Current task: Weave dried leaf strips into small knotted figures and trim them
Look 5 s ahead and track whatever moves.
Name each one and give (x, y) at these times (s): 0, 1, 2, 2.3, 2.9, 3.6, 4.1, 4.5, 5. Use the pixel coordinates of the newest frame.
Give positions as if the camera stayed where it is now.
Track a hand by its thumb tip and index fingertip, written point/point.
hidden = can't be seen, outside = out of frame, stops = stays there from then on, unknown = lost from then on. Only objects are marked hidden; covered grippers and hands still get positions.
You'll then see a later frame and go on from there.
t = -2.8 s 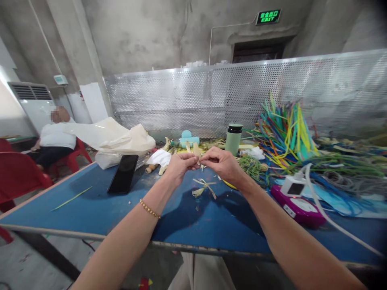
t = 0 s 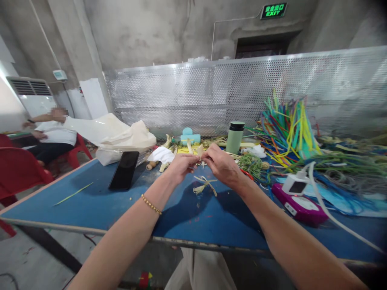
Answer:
right hand: (204, 158)/(203, 161) (206, 160)/(206, 162) (203, 157)/(207, 160) (204, 154)/(209, 162) (205, 156)/(204, 159) (203, 158)/(204, 161) (205, 158)/(204, 162) (206, 161)/(205, 164) (204, 155)/(210, 157)

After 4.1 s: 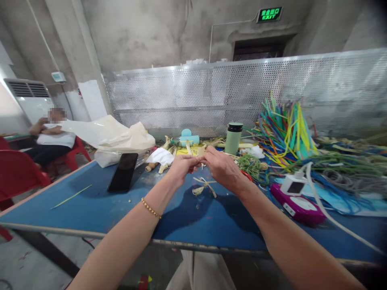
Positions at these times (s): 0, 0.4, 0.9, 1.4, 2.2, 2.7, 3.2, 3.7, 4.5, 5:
right hand: (204, 159)/(202, 163) (205, 162)/(204, 165) (203, 156)/(209, 158) (203, 158)/(208, 163) (203, 159)/(202, 161) (203, 159)/(203, 163) (203, 161)/(206, 162) (203, 164)/(207, 167) (207, 153)/(208, 156) (201, 160)/(201, 162)

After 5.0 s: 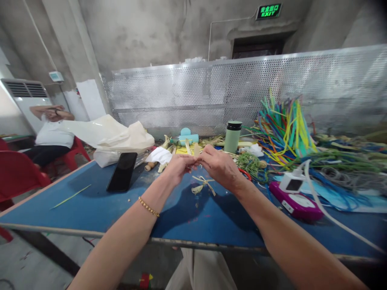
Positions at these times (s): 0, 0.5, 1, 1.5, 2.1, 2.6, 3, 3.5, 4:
right hand: (200, 159)/(200, 161) (201, 161)/(200, 162) (204, 160)/(203, 163) (205, 152)/(208, 160) (199, 157)/(202, 161) (200, 155)/(205, 160) (200, 155)/(205, 162) (200, 157)/(199, 158) (202, 157)/(202, 160)

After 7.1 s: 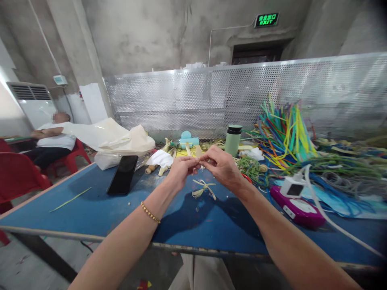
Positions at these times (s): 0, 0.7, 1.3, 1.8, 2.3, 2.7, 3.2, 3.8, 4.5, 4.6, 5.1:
right hand: (201, 161)/(201, 163) (204, 159)/(204, 162) (202, 157)/(207, 161) (199, 159)/(204, 163) (201, 159)/(208, 165) (201, 157)/(207, 166) (202, 160)/(200, 163) (205, 160)/(204, 162) (202, 154)/(205, 159) (199, 158)/(205, 163) (210, 150)/(213, 161)

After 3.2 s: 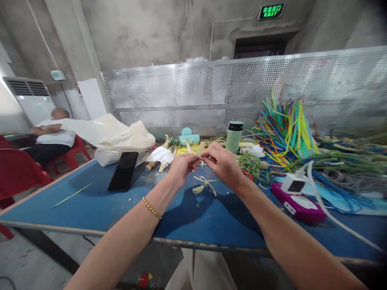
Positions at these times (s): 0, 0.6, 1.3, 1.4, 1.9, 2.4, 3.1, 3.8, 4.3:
small woven dried leaf piece: (200, 154) (204, 156) (202, 151) (201, 153) (200, 153) (199, 159) (189, 151) (201, 150) (201, 151)
yellow-handled scissors: (229, 179) (229, 179) (229, 179) (229, 179) (229, 179) (228, 176) (233, 164) (227, 170) (230, 170)
left hand: (200, 158)/(199, 160) (207, 158)/(204, 158) (201, 153)/(200, 156) (202, 155)/(201, 157) (202, 155)/(199, 157) (199, 162)/(197, 163) (187, 151)/(185, 151) (203, 152)/(202, 153) (205, 152)/(202, 152)
right hand: (203, 156)/(201, 160) (206, 156)/(206, 159) (203, 150)/(207, 155) (201, 154)/(207, 159) (212, 147)/(214, 157) (232, 174)/(230, 171) (218, 162)/(221, 161) (213, 170)/(218, 170) (215, 169)/(221, 170)

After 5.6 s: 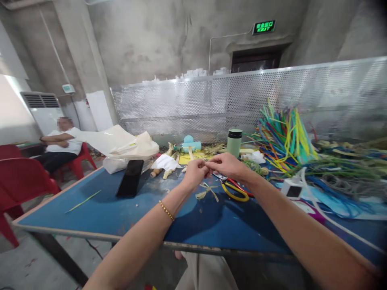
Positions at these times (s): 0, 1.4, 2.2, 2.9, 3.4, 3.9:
small woven dried leaf piece: (206, 164) (207, 169) (211, 171) (215, 161) (214, 161) (212, 161)
knotted leaf figure with long ends: (208, 189) (208, 189) (210, 189) (205, 166) (206, 166) (207, 169)
left hand: (209, 169)/(210, 171) (207, 168)/(205, 173) (215, 192)/(208, 193) (210, 169)/(207, 167) (215, 171)/(213, 168) (213, 169)/(211, 170)
right hand: (206, 164)/(210, 173) (207, 164)/(207, 168) (211, 167)/(214, 168) (218, 157)/(220, 160) (216, 159)/(217, 161) (215, 160)/(214, 162)

